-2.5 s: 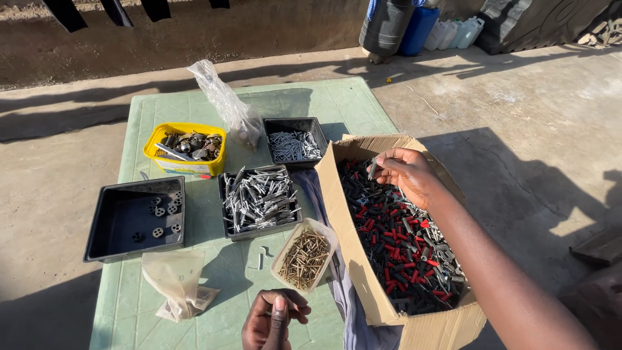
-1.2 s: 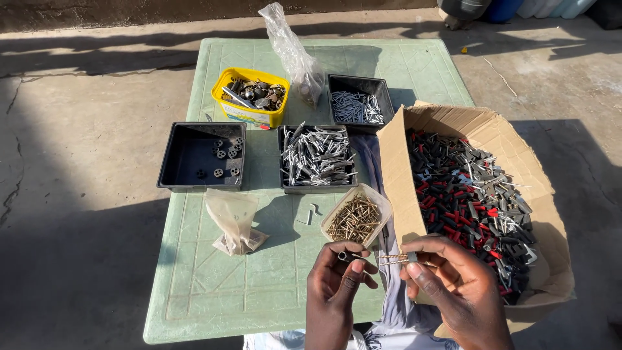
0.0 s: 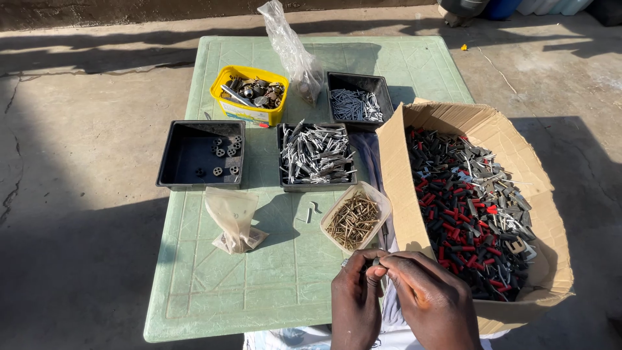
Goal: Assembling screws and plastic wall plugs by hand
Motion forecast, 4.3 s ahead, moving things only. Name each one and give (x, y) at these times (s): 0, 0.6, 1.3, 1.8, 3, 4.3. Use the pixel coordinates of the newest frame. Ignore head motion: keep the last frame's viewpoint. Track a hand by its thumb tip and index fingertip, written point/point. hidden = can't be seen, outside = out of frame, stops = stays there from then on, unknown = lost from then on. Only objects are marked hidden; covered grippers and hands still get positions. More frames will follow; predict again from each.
black plastic plug with two brass screws: (379, 262) (413, 259) (435, 259) (456, 242) (388, 262) hidden
left hand: (379, 262)/(389, 259) (322, 233)/(336, 234) (178, 190)/(201, 189) (289, 244)/(305, 249) (347, 279)/(372, 245) (447, 298)/(425, 255)
right hand: (398, 266)/(382, 253) (425, 264)/(421, 261) (447, 267)/(442, 255) (472, 248)/(469, 232) (397, 290)/(399, 284) (426, 175)/(429, 171)

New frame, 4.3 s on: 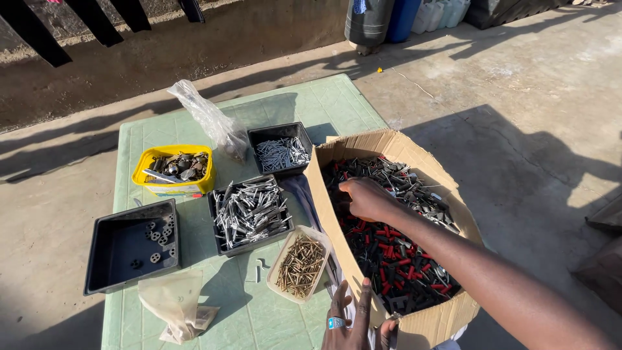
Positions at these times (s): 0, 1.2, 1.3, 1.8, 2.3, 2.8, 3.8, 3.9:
small black plastic piece: hidden (385, 246) (396, 235) hidden hidden hidden hidden hidden
black plastic plug with screws: hidden (315, 314) (314, 312) (313, 315) (324, 312) (315, 324) (293, 316) (295, 315)
left hand: (395, 320)/(366, 284) (301, 303)/(316, 307) (300, 303)/(315, 305) (294, 311)/(309, 308) (313, 316)/(315, 292) (305, 326)/(317, 305) (285, 318)/(288, 296) (287, 316)/(289, 298)
right hand: (357, 202)/(357, 199) (378, 255)/(373, 246) (388, 251)/(391, 226) (328, 324)/(325, 322) (342, 314)/(345, 304) (341, 319)/(331, 301) (314, 301)/(310, 296) (311, 317)/(312, 307)

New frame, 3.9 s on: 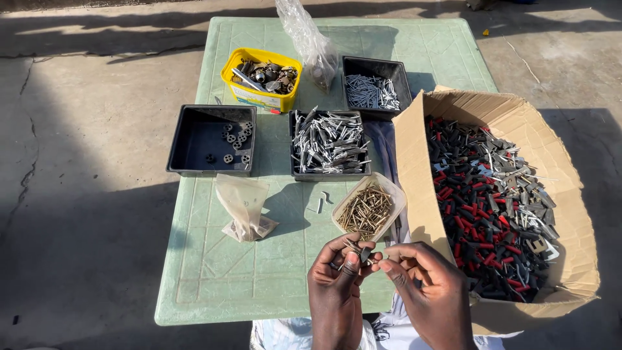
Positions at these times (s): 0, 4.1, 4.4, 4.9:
round black plug with brass screws: hidden (446, 133) (465, 150) (418, 241)
left hand: (356, 253)/(357, 237) (297, 276)/(303, 269) (338, 253)/(348, 245) (433, 252)/(430, 224)
right hand: (382, 263)/(384, 254) (445, 140)/(447, 134) (475, 157)/(471, 151) (429, 250)/(422, 239)

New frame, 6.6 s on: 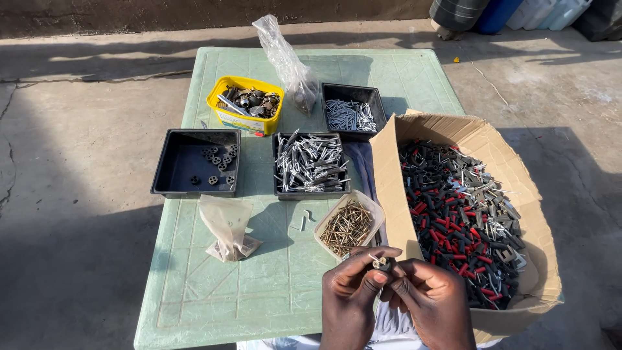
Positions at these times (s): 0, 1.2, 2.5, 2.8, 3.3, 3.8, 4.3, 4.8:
round black plug with brass screws: (384, 263) (327, 258) (358, 278) hidden hidden hidden hidden hidden
left hand: (384, 270)/(397, 255) (333, 263)/(329, 253) (352, 265)/(347, 276) (315, 241)/(316, 252) (329, 230)/(335, 230) (317, 241)/(326, 239) (319, 245)/(330, 242) (319, 243)/(331, 242)
right hand: (390, 273)/(387, 284) (389, 234)/(385, 231) (358, 282)/(351, 263) (386, 272)/(391, 258) (478, 224)/(481, 219) (440, 181)/(426, 180) (445, 186)/(435, 184) (458, 177)/(459, 170)

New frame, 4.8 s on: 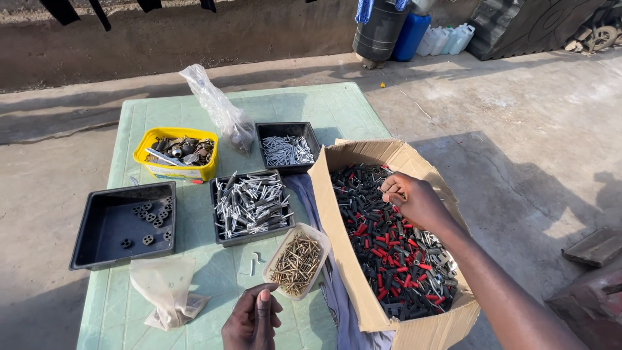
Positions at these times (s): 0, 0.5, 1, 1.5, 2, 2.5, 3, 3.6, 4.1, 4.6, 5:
silver pin with brass screw: hidden hidden hidden hidden hidden hidden hidden (357, 192) (369, 221) (361, 234) hidden
left hand: (264, 291)/(278, 286) (263, 293)/(279, 292) (238, 308)/(252, 306) unknown
right hand: (385, 197)/(384, 191) (315, 232)/(307, 218) (343, 183)/(334, 177) (348, 198)/(330, 185) (368, 200)/(366, 198) (358, 194)/(360, 195) (361, 205)/(350, 206) (362, 177)/(360, 180) (380, 209)/(380, 210) (373, 243)/(377, 244) (407, 212)/(400, 209)

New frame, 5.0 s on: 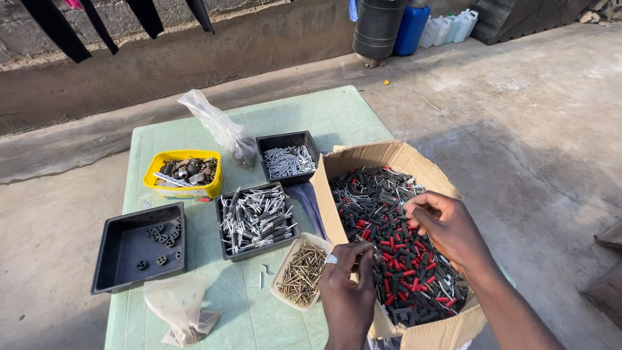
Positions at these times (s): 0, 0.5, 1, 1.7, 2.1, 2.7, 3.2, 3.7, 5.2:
left hand: (371, 255)/(374, 247) (311, 252)/(313, 252) (298, 269)/(295, 261) (293, 270)/(302, 264) (365, 291)/(358, 262) (289, 269)/(289, 259) (307, 275)/(305, 266) (308, 275)/(307, 267) (317, 293)/(320, 287)
right hand: (410, 212)/(403, 210) (414, 212)/(419, 226) (361, 195)/(347, 194) (369, 185)/(373, 194) (368, 270)/(369, 277) (406, 223)/(402, 219) (373, 251)/(367, 243) (384, 285)/(391, 281) (335, 293)/(335, 288)

